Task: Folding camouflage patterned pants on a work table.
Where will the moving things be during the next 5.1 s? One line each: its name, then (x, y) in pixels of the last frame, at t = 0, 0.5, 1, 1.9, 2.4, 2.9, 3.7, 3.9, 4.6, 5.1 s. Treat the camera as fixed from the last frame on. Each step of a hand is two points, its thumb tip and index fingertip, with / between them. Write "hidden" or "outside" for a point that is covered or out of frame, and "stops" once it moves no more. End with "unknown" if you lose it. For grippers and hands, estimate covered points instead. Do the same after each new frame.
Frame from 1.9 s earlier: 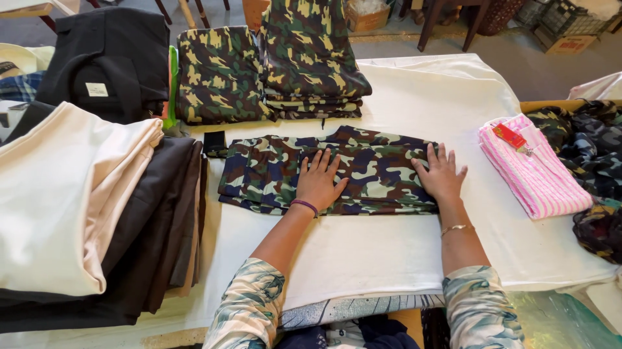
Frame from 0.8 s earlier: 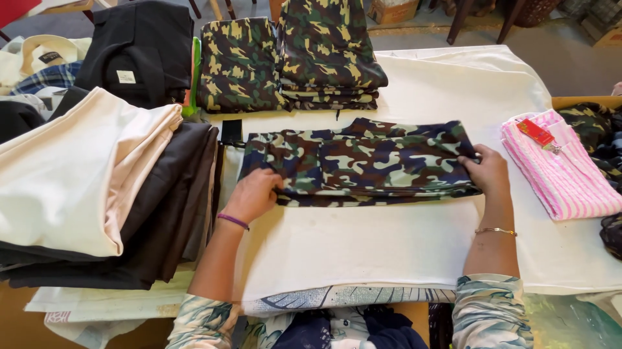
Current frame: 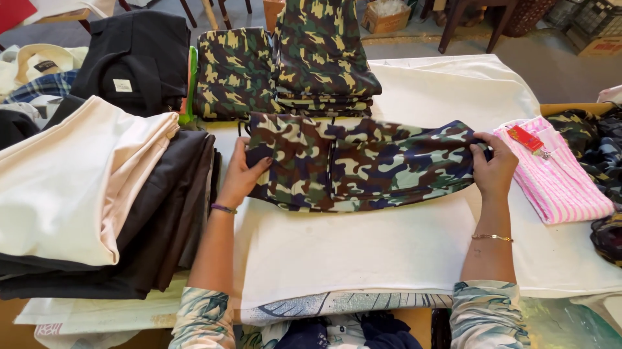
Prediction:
blue, brown and pale green camouflage pants: (360, 165) (353, 178) (350, 180) (359, 179) (349, 183) (312, 172) (294, 172) (297, 172) (299, 171) (302, 175)
left hand: (271, 158)/(259, 145) (336, 172)/(337, 149) (344, 180)/(342, 160) (369, 179)/(369, 154) (367, 176)/(356, 151) (340, 166)/(333, 153) (277, 163)/(262, 150) (250, 167)/(240, 157) (247, 176)/(242, 169) (259, 185)/(241, 180)
right hand: (472, 147)/(476, 135) (371, 171)/(372, 151) (447, 163)/(467, 152) (386, 159)/(389, 139) (447, 165)/(472, 155) (335, 135)/(328, 111) (320, 186)/(317, 160) (319, 182)/(318, 157) (320, 182)/(318, 161) (344, 170)/(355, 136)

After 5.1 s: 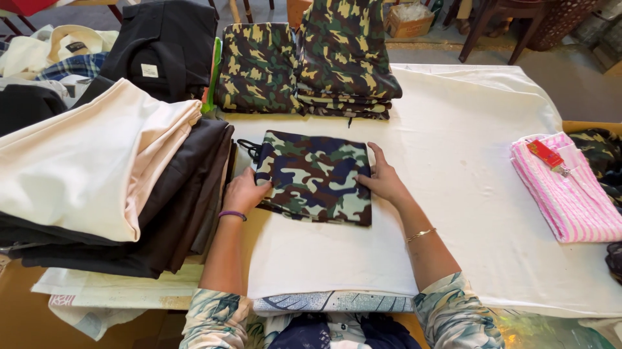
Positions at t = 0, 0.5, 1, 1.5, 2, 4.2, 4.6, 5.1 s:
blue, brown and pale green camouflage pants: (315, 177) (326, 191) (356, 192) (278, 66) (275, 46) (240, 63) stops
dark green and yellow camouflage pants: (595, 149) (595, 149) (595, 149) (595, 149) hidden hidden (311, 192) (314, 203)
left hand: (271, 185)/(253, 179) (279, 199)/(275, 181) (310, 163)/(314, 141) (239, 2)/(237, 6) (274, 54)/(276, 44) (320, 149)/(312, 132) (319, 157)/(310, 138) (317, 163)/(311, 140)
right hand: (357, 175)/(371, 142) (361, 163)/(374, 146) (393, 202)/(388, 162) (302, 107)/(296, 88) (291, 91)/(302, 62) unknown

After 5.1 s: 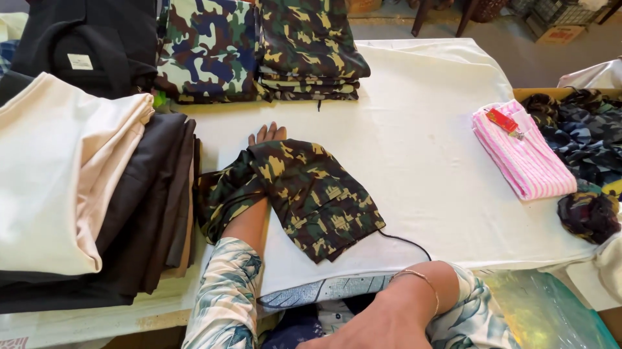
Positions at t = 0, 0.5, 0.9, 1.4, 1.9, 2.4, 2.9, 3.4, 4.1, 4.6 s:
dark green and yellow camouflage pants: (292, 194) (287, 192) (285, 206) (345, 202) (561, 54) (350, 144) (335, 184) (329, 162) (315, 166) (318, 163)
left hand: (291, 153)/(282, 130) (291, 151)/(282, 130) (327, 212)/(320, 186) (371, 166)/(358, 146) (594, 11)/outside (205, 88)/(189, 61) (188, 122)/(158, 92) (262, 201)/(279, 185) (256, 179)/(261, 158) (355, 157)/(347, 140)
right hand: outside (328, 244)/(323, 227) (341, 250)/(325, 238) (396, 140)/(394, 132) (343, 155)/(375, 123) (462, 137)/(471, 112) (515, 77)/(503, 77) (413, 182)/(412, 147) (423, 136)/(434, 115) (423, 151)/(429, 136)

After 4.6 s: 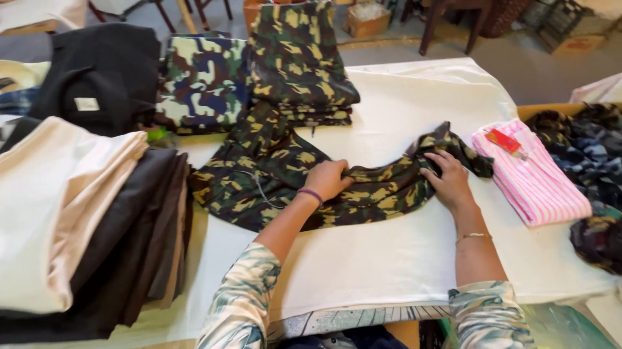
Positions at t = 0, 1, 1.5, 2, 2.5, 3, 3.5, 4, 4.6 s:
dark green and yellow camouflage pants: (321, 184) (314, 179) (311, 179) (302, 187) (301, 177) (298, 182) (296, 189) (303, 187) (304, 186)
left hand: (350, 180)/(342, 163) (271, 177)/(268, 156) (276, 233)/(284, 229) (294, 180)/(298, 175) (250, 167)/(246, 161) (301, 238)/(304, 236) (292, 198)/(292, 187) (321, 211)/(320, 202) (276, 176)/(279, 171)
right hand: (422, 172)/(428, 155) (462, 164)/(466, 157) (462, 167)/(467, 147) (439, 157)/(454, 138) (467, 156)/(464, 153) (420, 180)/(433, 178) (434, 170)/(439, 158) (438, 169)/(447, 153) (449, 176)/(447, 165)

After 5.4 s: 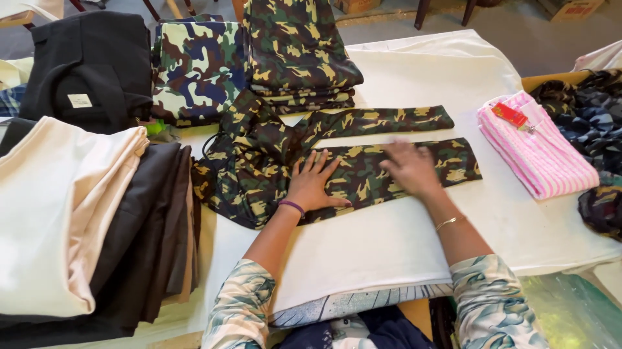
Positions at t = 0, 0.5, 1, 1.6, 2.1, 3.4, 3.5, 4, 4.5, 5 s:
left hand: (349, 206)/(338, 157) (336, 180)/(329, 154) (338, 183)/(327, 152) (337, 184)/(326, 153) (333, 179)/(326, 153) (339, 190)/(323, 151) (337, 191)/(323, 151) (350, 198)/(326, 153) (328, 176)/(308, 146) (346, 181)/(334, 151)
right hand: (385, 162)/(387, 142) (353, 169)/(357, 148) (425, 148)/(441, 130) (375, 155)/(377, 134) (352, 162)/(351, 147) (349, 168)/(352, 143) (335, 181)/(332, 158) (382, 152)/(391, 131) (404, 146)/(412, 129) (360, 164)/(360, 141)

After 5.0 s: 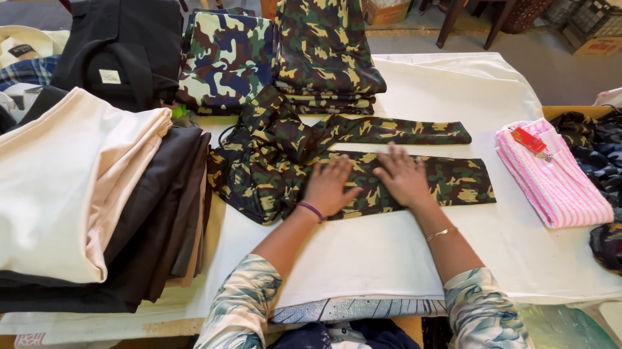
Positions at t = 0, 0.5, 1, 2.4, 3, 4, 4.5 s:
dark green and yellow camouflage pants: (328, 165) (333, 172) (329, 182) (330, 181) (330, 178) (326, 176) (326, 175)
left hand: (359, 187)/(350, 156) (300, 144)/(302, 138) (317, 202)/(321, 200) (264, 153)/(263, 143) (310, 194)/(315, 191) (333, 217)/(333, 213) (337, 215)/(334, 212)
right hand: (374, 172)/(376, 149) (415, 153)/(428, 135) (379, 185)/(368, 154) (470, 166)/(460, 154) (474, 183)/(465, 173) (464, 164)/(475, 165) (469, 157)/(485, 154)

